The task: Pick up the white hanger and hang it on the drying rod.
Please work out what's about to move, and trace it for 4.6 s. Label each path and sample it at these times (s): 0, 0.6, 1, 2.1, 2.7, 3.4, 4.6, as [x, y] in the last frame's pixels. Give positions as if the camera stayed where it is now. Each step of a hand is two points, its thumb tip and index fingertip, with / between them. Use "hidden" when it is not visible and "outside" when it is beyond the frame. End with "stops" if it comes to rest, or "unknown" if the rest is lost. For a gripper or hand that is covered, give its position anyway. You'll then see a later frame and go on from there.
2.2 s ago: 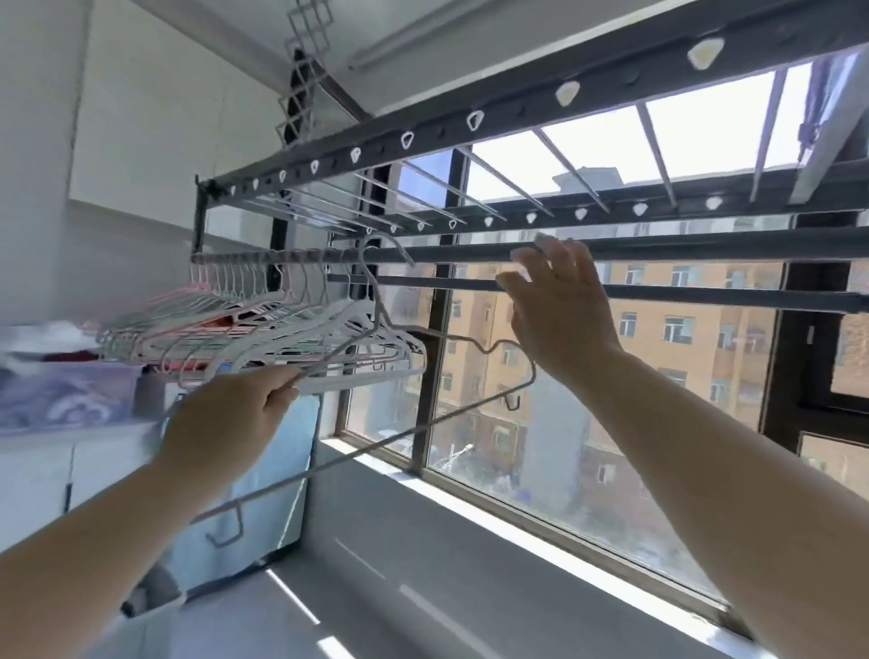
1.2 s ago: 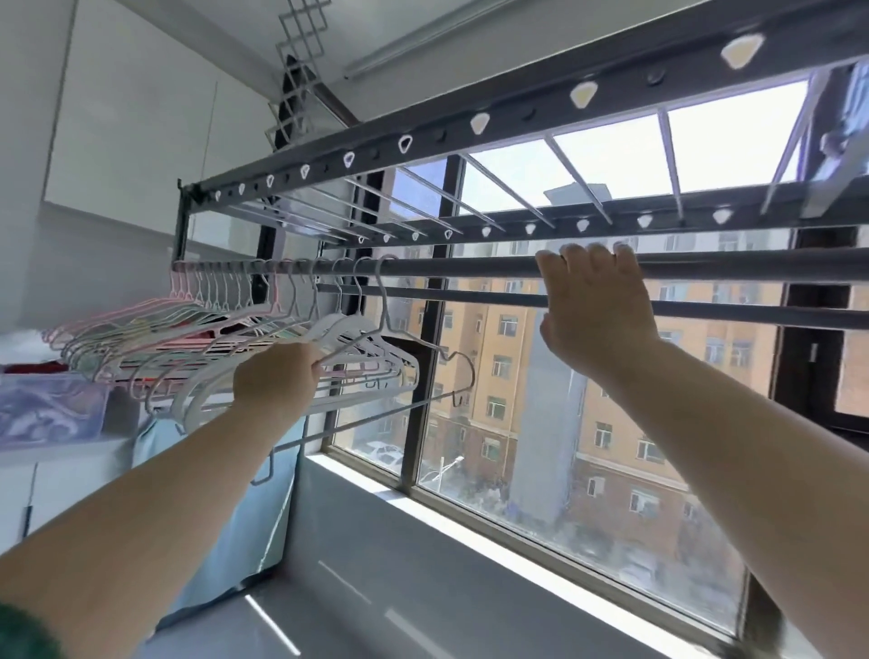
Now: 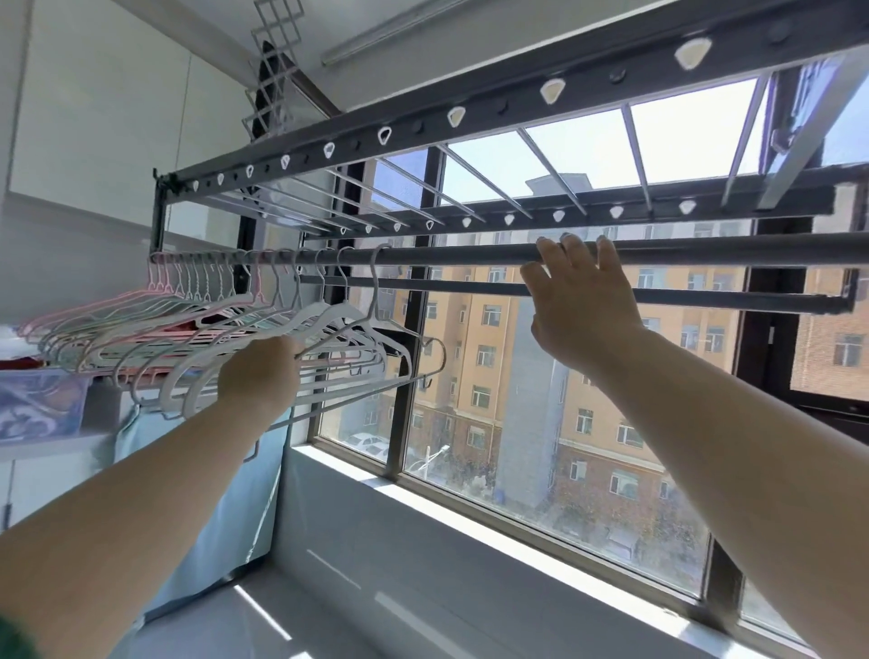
left hand: [277, 352]/[294, 350] [328, 370]/[324, 348] [581, 512]/[591, 511] unknown
right hand: [535, 299]/[520, 249] [542, 326]/[535, 284] [744, 498]/[725, 479] unknown

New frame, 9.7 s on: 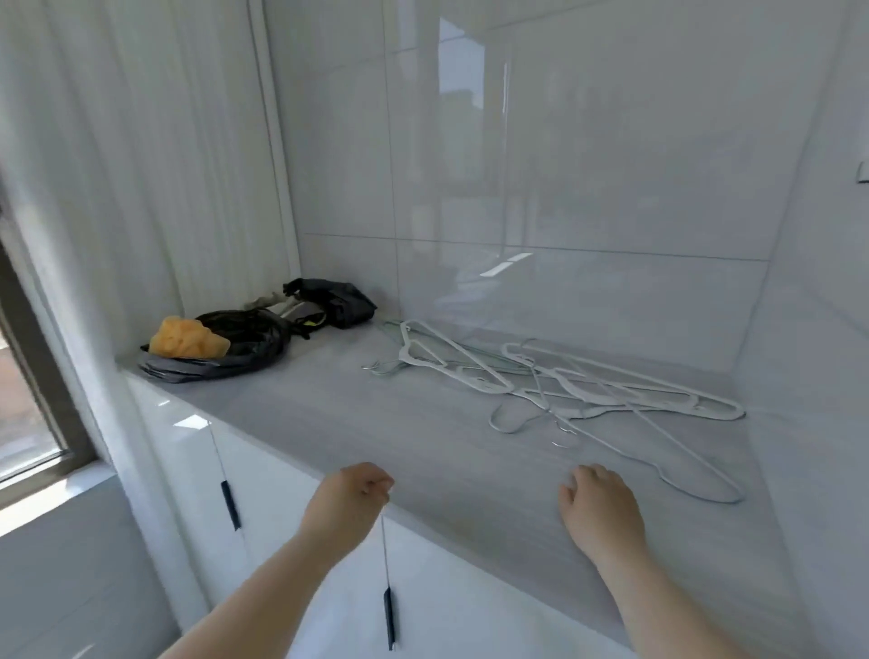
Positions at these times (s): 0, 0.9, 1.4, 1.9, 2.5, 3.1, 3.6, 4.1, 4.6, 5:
grey-white wire hanger: [608, 427] [618, 422] [551, 383] [472, 346] [215, 633] hidden hidden hidden hidden hidden
left hand: [380, 479]/[394, 485] [535, 431]/[522, 424] [474, 357]/[483, 354] [379, 327]/[394, 320] outside/[68, 570] unknown
right hand: [566, 481]/[573, 487] [549, 480]/[555, 492] [560, 481]/[559, 496] [543, 458]/[530, 466] [245, 466]/[239, 486] unknown

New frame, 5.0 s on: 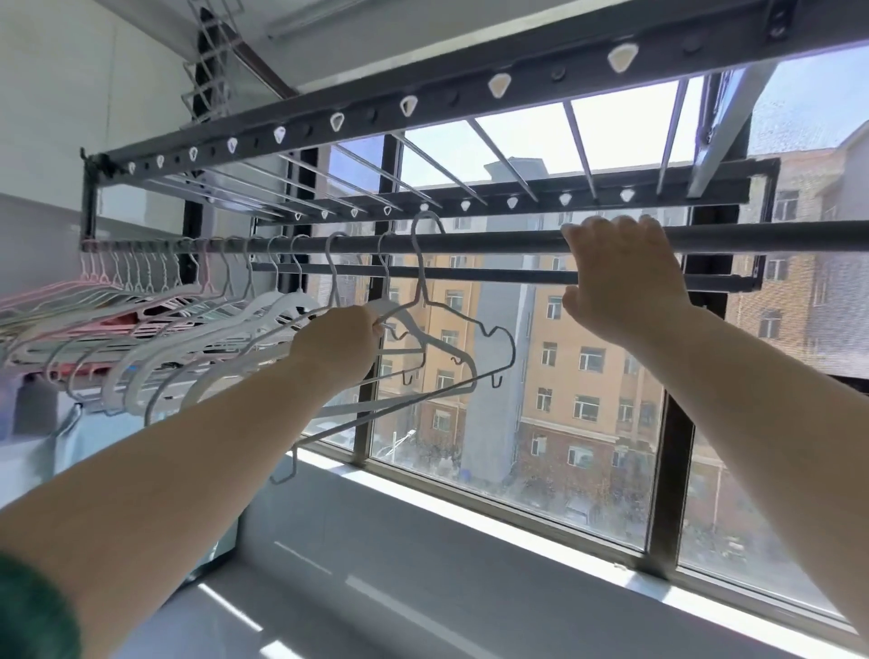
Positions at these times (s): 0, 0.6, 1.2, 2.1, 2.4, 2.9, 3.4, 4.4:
left hand: [377, 316]/[371, 330] [400, 325]/[391, 303] [775, 516]/[782, 518] unknown
right hand: [567, 280]/[567, 225] [581, 284]/[574, 229] outside unknown

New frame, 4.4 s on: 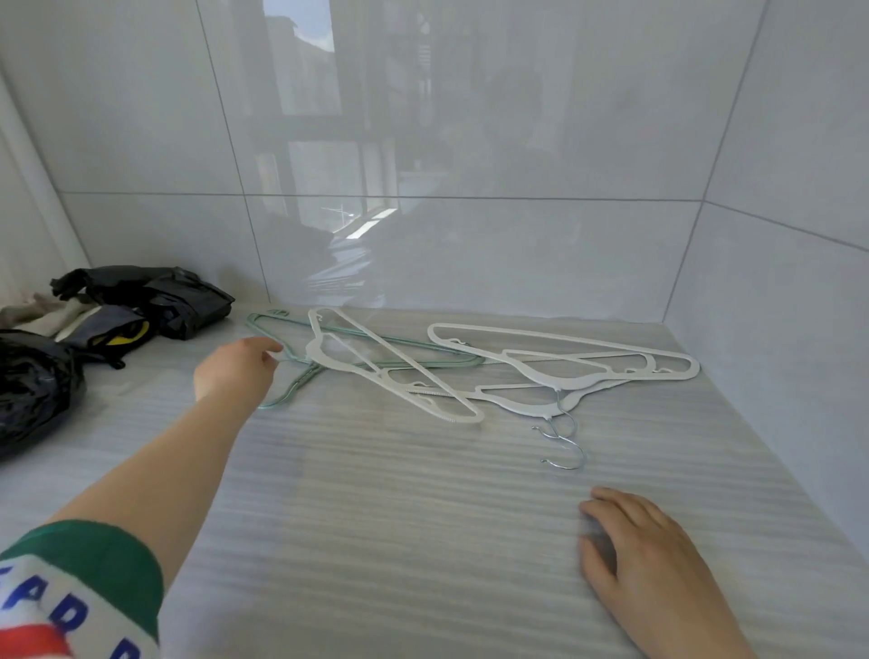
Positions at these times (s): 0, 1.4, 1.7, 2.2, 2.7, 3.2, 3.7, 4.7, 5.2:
right hand: [584, 534]/[580, 510] outside unknown

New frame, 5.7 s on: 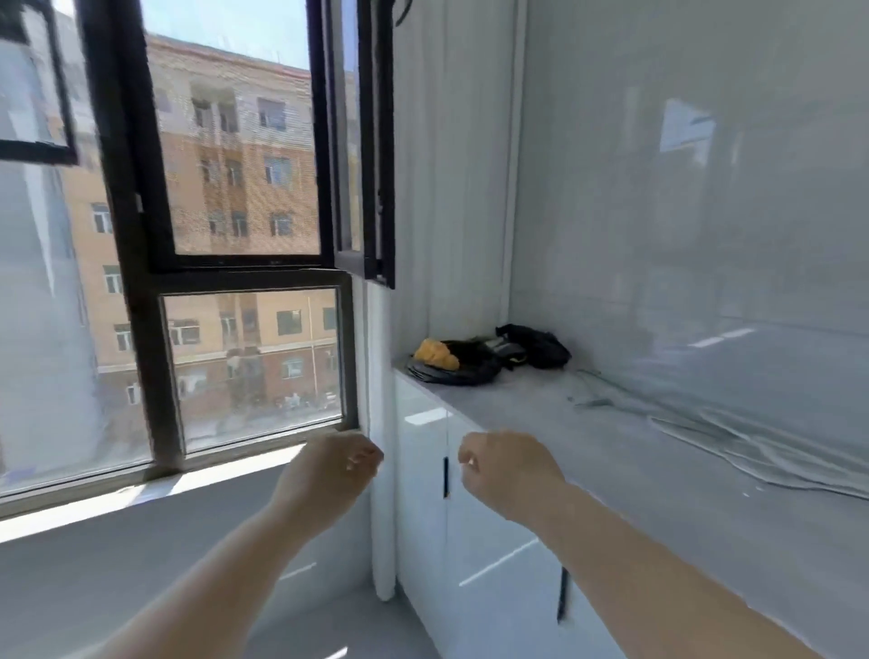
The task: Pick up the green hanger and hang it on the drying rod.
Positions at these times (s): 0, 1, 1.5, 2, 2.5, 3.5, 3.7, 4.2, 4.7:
green wire hanger: [631, 399] [631, 399] [638, 393] [619, 395] [600, 404] [593, 406] [592, 401] [601, 335] [523, 399]
green wire hanger: hidden [641, 399] [641, 399] [619, 401] [599, 413] [597, 435] [597, 435] [597, 435] hidden
left hand: [373, 448]/[384, 461] [596, 432]/[596, 428] [595, 404]/[590, 399] [581, 415]/[583, 412] [549, 425]/[552, 420] [535, 388]/[530, 401] [538, 373]/[533, 380] [527, 311]/[519, 318] [444, 365]/[441, 373]
right hand: [469, 451]/[459, 451] [700, 493]/[699, 510] [703, 486]/[702, 498] [707, 489]/[704, 501] [703, 489]/[701, 500] [709, 470]/[713, 458] [719, 474]/[716, 458] [686, 412]/[674, 411] [496, 361]/[482, 323]

